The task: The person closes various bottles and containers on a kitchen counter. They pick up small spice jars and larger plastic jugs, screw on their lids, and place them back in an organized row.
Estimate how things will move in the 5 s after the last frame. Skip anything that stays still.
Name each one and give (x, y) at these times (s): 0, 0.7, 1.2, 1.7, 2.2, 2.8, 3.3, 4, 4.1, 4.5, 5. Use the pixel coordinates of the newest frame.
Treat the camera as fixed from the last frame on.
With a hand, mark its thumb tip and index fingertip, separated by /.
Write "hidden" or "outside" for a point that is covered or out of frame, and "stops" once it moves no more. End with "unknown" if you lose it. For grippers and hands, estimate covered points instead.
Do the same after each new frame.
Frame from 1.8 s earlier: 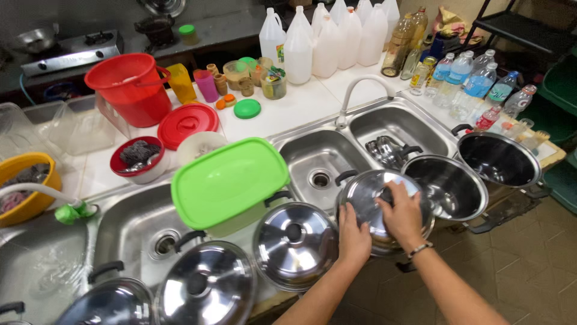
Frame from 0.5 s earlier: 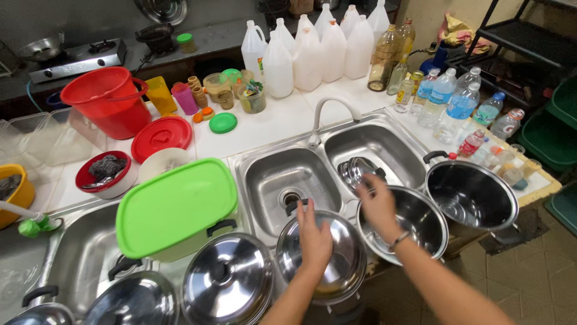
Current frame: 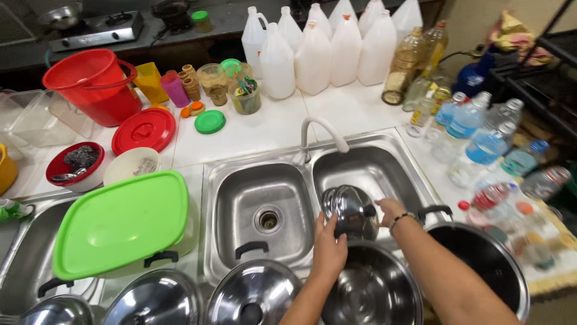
steel pot lid with black knob: (355, 213) (356, 196) (370, 247) (367, 308) (372, 302) (354, 290) stops
steel pot lid with black knob: (333, 207) (333, 207) (333, 207) (333, 207) (333, 207) (339, 208) (343, 205) (477, 237) (489, 262) (481, 275) (475, 271)
left hand: (342, 236)/(333, 214) (335, 230)/(329, 214) (309, 231)/(301, 217) (339, 288)/(329, 267) (348, 289)/(339, 268) (386, 213)/(372, 197) (365, 208)/(353, 197) (438, 243)/(419, 222) (458, 260)/(439, 237) (469, 283)/(453, 259) (463, 281)/(448, 256)
right hand: (375, 197)/(377, 200) (365, 181)/(367, 182) (371, 232)/(362, 222) (365, 308)/(354, 288) (369, 312)/(357, 285) (351, 203)/(351, 202) (347, 191)/(344, 190) (475, 236)/(467, 222) (490, 258)/(482, 243) (492, 277)/(485, 262) (492, 276)/(487, 258)

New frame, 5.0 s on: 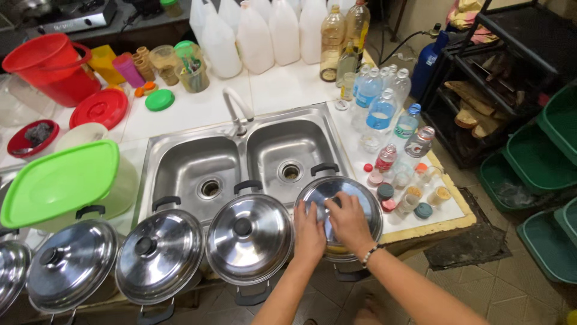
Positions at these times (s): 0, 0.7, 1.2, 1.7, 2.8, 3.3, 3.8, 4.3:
small clear toothpick jar: (438, 196) (438, 196) (447, 192) (460, 191) (463, 183) (452, 186) (445, 184) (444, 185)
gray-blue jar lid: (423, 210) (434, 202) (441, 197) (449, 192) (455, 181) (454, 179) (441, 181) (443, 180)
gray-blue jar lid: (385, 190) (385, 190) (385, 190) (385, 190) (385, 190) (385, 190) (388, 186) (396, 179)
left hand: (320, 223)/(312, 203) (445, 203)/(448, 200) (439, 208)/(434, 197) (469, 190)/(451, 177) (471, 174)/(450, 176) (461, 177)/(436, 166) (396, 189)/(398, 177) (412, 179)/(400, 166)
right hand: (330, 215)/(325, 200) (464, 205)/(473, 183) (448, 195)/(447, 183) (465, 196)/(454, 183) (465, 192)/(460, 174) (450, 197)/(446, 177) (438, 194)/(443, 175) (428, 206)/(428, 192)

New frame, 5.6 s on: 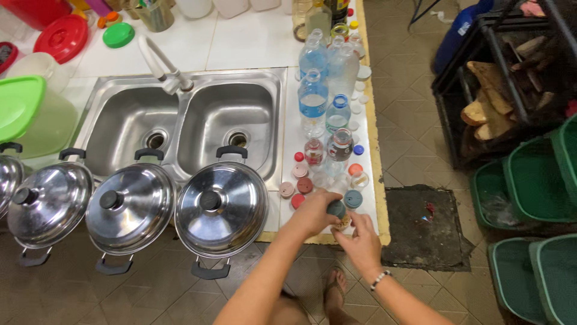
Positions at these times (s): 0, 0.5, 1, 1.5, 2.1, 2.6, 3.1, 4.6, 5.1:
small clear toothpick jar: (342, 222) (358, 218) (359, 219) (353, 218) (344, 224) (334, 224) hidden hidden hidden
gray-blue jar lid: (336, 209) (348, 209) (347, 205) (342, 211) (337, 214) (331, 219) hidden hidden hidden
small clear spice jar: (311, 211) (311, 211) (311, 211) (311, 211) (311, 211) (311, 211) (311, 211) (306, 198) (300, 206)
left hand: (336, 223)/(340, 197) (347, 222)/(350, 197) (351, 216)/(344, 205) (348, 214)/(328, 215) (348, 224)/(336, 208) (296, 190)/(300, 184) (298, 201)/(297, 189) (298, 201)/(297, 178) (301, 202)/(286, 202)
right hand: (336, 232)/(347, 215) (348, 228)/(353, 204) (351, 230)/(354, 201) (346, 228)/(347, 204) (336, 235)/(343, 209) (328, 230)/(331, 208) (314, 224)/(320, 197) (297, 211)/(303, 187) (290, 219)/(294, 194)

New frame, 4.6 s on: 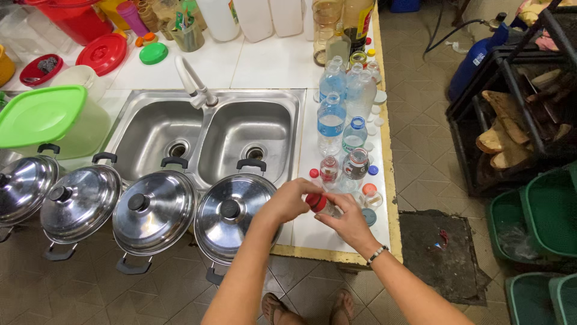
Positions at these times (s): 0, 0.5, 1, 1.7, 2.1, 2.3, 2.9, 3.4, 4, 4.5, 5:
small clear spice jar: (326, 207) (320, 213) (325, 227) stops
red jar lid: (316, 201) (311, 203) (323, 221) stops
small clear spice jar: (338, 194) (338, 194) (338, 194) (344, 198) (347, 199) (346, 198) (350, 189) (354, 192) (353, 196) (345, 206) (338, 213)
pale pink shaker lid: hidden hidden hidden hidden hidden hidden (335, 185) (342, 183) (345, 187) (342, 199) (339, 208)
left hand: (321, 206)/(320, 185) (322, 209)/(307, 209) (308, 196)/(306, 193) (337, 198)/(339, 181) (337, 194)/(340, 185) (337, 193)/(337, 183) (342, 175)/(335, 194) (349, 189)/(347, 173) (344, 203)/(357, 174) (342, 216)/(336, 189) (332, 194)/(326, 188)
right hand: (318, 218)/(324, 195) (311, 225)/(315, 201) (321, 234)/(322, 212) (350, 214)/(361, 198) (355, 212)/(365, 199) (355, 208)/(363, 197) (354, 194)/(354, 180) (367, 191)/(360, 186) (367, 188)/(354, 192) (381, 189)/(383, 186) (385, 201)/(387, 194)

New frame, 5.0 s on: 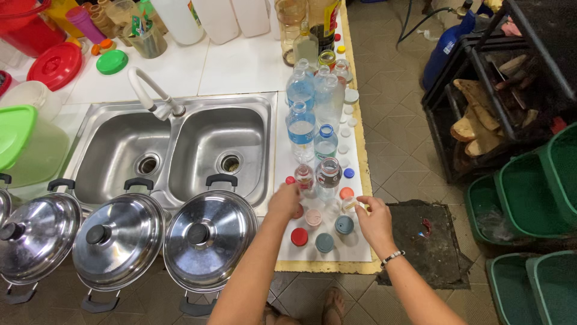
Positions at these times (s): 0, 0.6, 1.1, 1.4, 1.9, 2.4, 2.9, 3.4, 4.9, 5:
small clear spice jar: (332, 209) (332, 209) (332, 209) (333, 208) (337, 206) (340, 204) (341, 202) (342, 200) hidden hidden
reddish-brown shaker lid: (298, 211) (299, 209) (305, 195) (331, 201) (330, 199) (328, 197) (330, 195) (329, 193) hidden hidden
pale pink shaker lid: (290, 192) (290, 192) (290, 192) (290, 192) (290, 192) (290, 192) (290, 192) hidden (341, 196) (348, 197)
left hand: (306, 203)/(300, 198) (294, 217)/(298, 201) (310, 204)/(305, 192) (331, 208)/(328, 198) (333, 204)/(333, 198) (338, 210)/(328, 188) (341, 205)/(340, 180) (341, 194)/(330, 196) (342, 204)/(335, 186) (349, 205)/(343, 185)
right hand: (357, 208)/(359, 200) (367, 209)/(359, 193) (360, 196)/(356, 187) (350, 202)/(345, 193) (348, 205)/(340, 199) (333, 214)/(333, 192) (338, 210)/(335, 191) (336, 210)/(331, 187) (356, 218)/(352, 193) (355, 220)/(355, 200)

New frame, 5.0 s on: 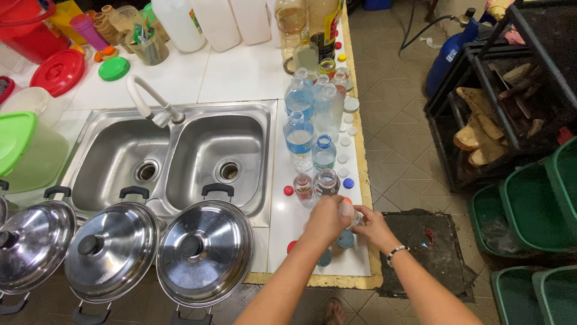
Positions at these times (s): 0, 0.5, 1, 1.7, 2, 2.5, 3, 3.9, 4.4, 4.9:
small clear spice jar: (356, 218) (368, 218) (372, 221) (373, 222) (361, 231) stops
pale pink shaker lid: (346, 209) (353, 211) (361, 215) (372, 219) (362, 224) stops
orange bottle cap: (347, 201) (347, 201) (347, 201) (347, 201) (347, 201) (353, 209) (362, 180) (340, 184) stops
clear Gatorade bottle: (326, 183) (326, 183) (326, 183) (326, 183) (326, 183) (326, 183) (326, 183) (337, 191) stops
left hand: (347, 218)/(341, 198) (357, 218)/(349, 199) (363, 226)/(358, 204) (379, 232)/(372, 208) (349, 215)/(348, 207) (350, 212)/(346, 207) (328, 179)/(325, 171) (337, 192)/(340, 174) (346, 185)/(330, 182) (337, 193)/(327, 188)
right hand: (353, 231)/(353, 211) (358, 228)/(358, 209) (367, 234)/(366, 211) (371, 238)/(370, 208) (368, 237)/(357, 216) (370, 213)/(353, 203) (365, 187)/(363, 174) (331, 203)/(335, 166) (331, 203)/(334, 178) (331, 206)/(332, 180)

